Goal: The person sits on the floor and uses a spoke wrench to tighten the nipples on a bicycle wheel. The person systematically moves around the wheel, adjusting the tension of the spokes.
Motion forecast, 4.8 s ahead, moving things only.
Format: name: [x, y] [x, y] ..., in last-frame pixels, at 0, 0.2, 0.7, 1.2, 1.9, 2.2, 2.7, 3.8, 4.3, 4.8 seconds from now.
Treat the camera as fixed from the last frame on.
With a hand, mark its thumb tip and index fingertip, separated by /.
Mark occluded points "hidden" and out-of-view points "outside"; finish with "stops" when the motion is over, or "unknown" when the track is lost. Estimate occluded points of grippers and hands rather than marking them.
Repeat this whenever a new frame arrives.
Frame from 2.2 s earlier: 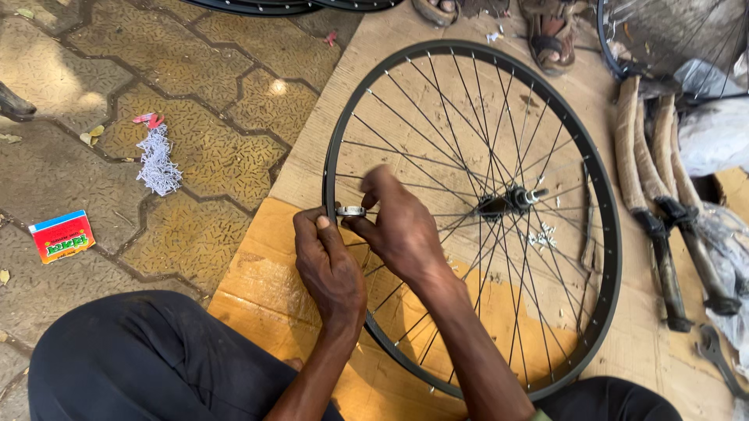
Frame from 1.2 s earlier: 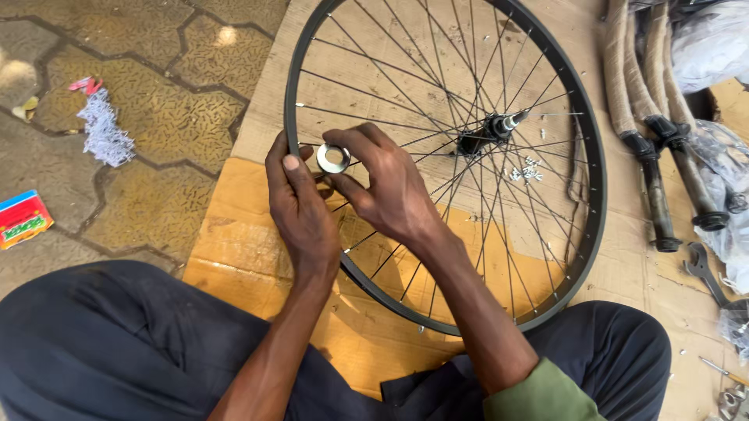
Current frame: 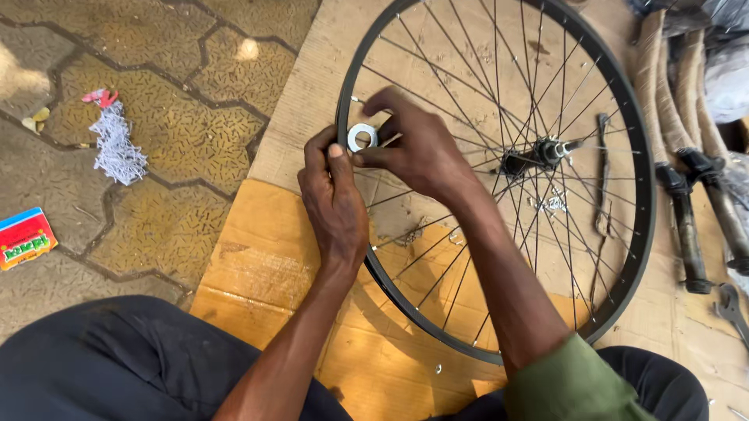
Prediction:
round silver spoke wrench: [363, 138] [355, 139] [356, 142] [353, 139] [356, 141] [353, 140] [352, 144] [352, 164] [356, 162] [353, 146]
left hand: [334, 143]/[345, 130] [328, 142]/[340, 130] [322, 146]/[332, 133] [316, 146]/[333, 138] [319, 146]/[335, 141] [320, 144]/[332, 144] [320, 146]/[332, 145] [317, 134]/[338, 120] [321, 131]/[341, 118] [324, 141]/[332, 152]
right hand: [355, 156]/[365, 121] [356, 161]/[360, 144] [342, 155]/[354, 127] [354, 158]/[354, 138] [346, 153]/[360, 141] [357, 145]/[363, 146] [350, 146]/[361, 145] [357, 174]/[348, 136] [364, 171]/[371, 156] [351, 158]/[368, 125]

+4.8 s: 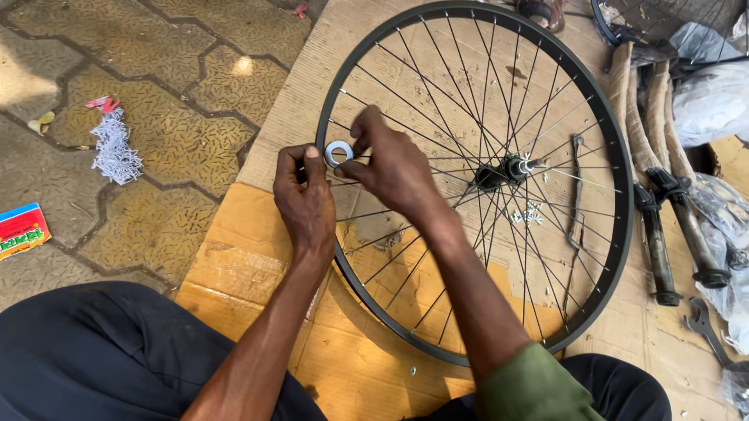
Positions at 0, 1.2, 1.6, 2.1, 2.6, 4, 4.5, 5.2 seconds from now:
round silver spoke wrench: [338, 153] [338, 156] [337, 157] [335, 158] [336, 153] [342, 127] [340, 126] [339, 147]
right hand: [336, 164]/[353, 135] [358, 161]/[361, 149] [347, 162]/[358, 152] [347, 164]/[355, 162] [332, 169]/[345, 147] [333, 136]/[354, 112] [337, 148]/[350, 131] [334, 161]/[335, 150]

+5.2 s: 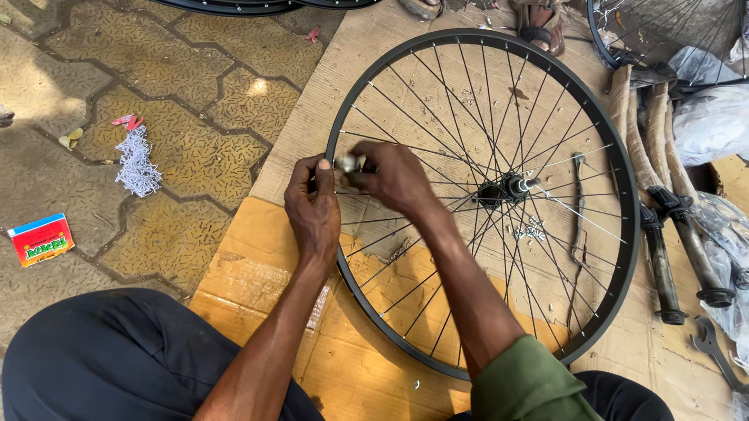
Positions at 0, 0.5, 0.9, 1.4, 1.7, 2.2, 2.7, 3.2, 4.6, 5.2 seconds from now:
round silver spoke wrench: [349, 164] [346, 166] [347, 165] [345, 168] [348, 166] [346, 166] [366, 179] [349, 175] [345, 158] [347, 161]
left hand: [324, 162]/[334, 169] [322, 160]/[332, 167] [323, 160]/[333, 164] [322, 161]/[331, 162] [323, 160]/[332, 166] [322, 161]/[333, 164] [319, 160]/[332, 165] [322, 161]/[331, 151] [319, 164]/[333, 160] [318, 163]/[334, 159]
right hand: [343, 178]/[344, 166] [356, 177]/[363, 165] [349, 179]/[360, 170] [351, 183]/[359, 177] [359, 180]/[362, 171] [338, 185]/[354, 176] [355, 195]/[360, 170] [359, 173]/[362, 171] [338, 162]/[348, 155] [343, 180]/[356, 167]

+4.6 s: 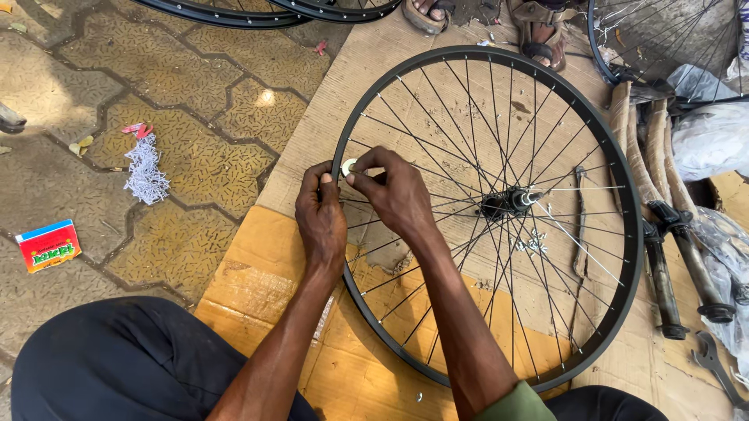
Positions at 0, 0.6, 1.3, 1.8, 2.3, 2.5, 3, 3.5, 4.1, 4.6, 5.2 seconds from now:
round silver spoke wrench: [351, 170] [353, 173] [352, 196] [351, 201] [352, 170] [350, 169] [350, 166] [355, 168] [353, 171] [363, 190] [350, 190]
left hand: [326, 175]/[339, 171] [325, 175]/[340, 170] [329, 170]/[330, 196] [331, 170]/[330, 201] [333, 174]/[336, 163] [328, 178]/[335, 163] [330, 176]/[337, 161] [330, 179]/[339, 162] [328, 180]/[332, 164] [325, 178]/[329, 194] [326, 175]/[330, 191]
right hand: [344, 174]/[355, 167] [349, 191]/[362, 178] [349, 212]/[354, 206] [359, 211]/[362, 202] [347, 176]/[358, 172] [351, 168]/[360, 163] [349, 165]/[357, 162] [353, 184]/[364, 170] [342, 186]/[361, 173] [362, 203]/[362, 184] [346, 204]/[352, 179]

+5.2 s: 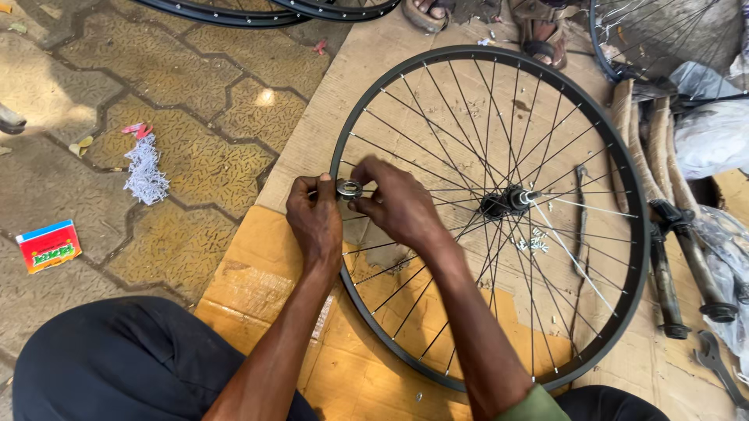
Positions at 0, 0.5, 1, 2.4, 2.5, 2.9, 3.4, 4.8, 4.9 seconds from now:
round silver spoke wrench: [349, 189] [354, 190] [359, 164] [357, 162] [358, 168] [357, 168] [357, 168] [364, 197] [351, 193]
left hand: [325, 174]/[328, 191] [326, 173]/[331, 190] [331, 169]/[344, 164] [331, 167]/[342, 175] [332, 169]/[343, 176] [331, 168]/[342, 178] [330, 167]/[343, 176] [321, 167]/[325, 198] [322, 166]/[328, 196]
right hand: [345, 203]/[351, 178] [357, 199]/[365, 182] [370, 171]/[382, 171] [346, 169]/[350, 156] [367, 178]/[377, 157] [359, 176]/[373, 158] [363, 172]/[375, 169] [365, 210]/[362, 189] [354, 204]/[344, 180]

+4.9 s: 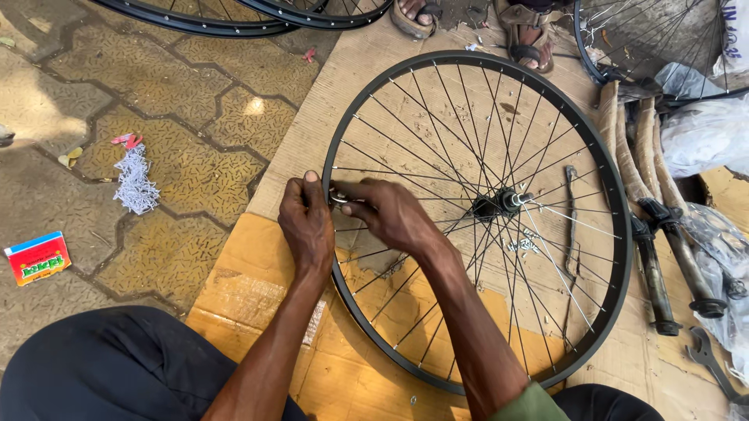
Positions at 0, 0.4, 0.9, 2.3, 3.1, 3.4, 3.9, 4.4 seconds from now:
round silver spoke wrench: [339, 196] [344, 190] [346, 189] [351, 176] [364, 184] [361, 182] [355, 189] [343, 180]
left hand: [310, 171]/[317, 200] [310, 174]/[324, 184] [317, 180]/[318, 187] [337, 198]/[322, 172] [321, 174]/[329, 178] [322, 182]/[325, 178] [320, 197]/[327, 191] [318, 178]/[327, 170]
right hand: [343, 207]/[333, 184] [346, 199]/[348, 185] [348, 195]/[352, 189] [348, 175]/[354, 169] [359, 192]/[365, 186] [357, 190]/[366, 183] [352, 192]/[357, 191] [342, 192]/[349, 172]

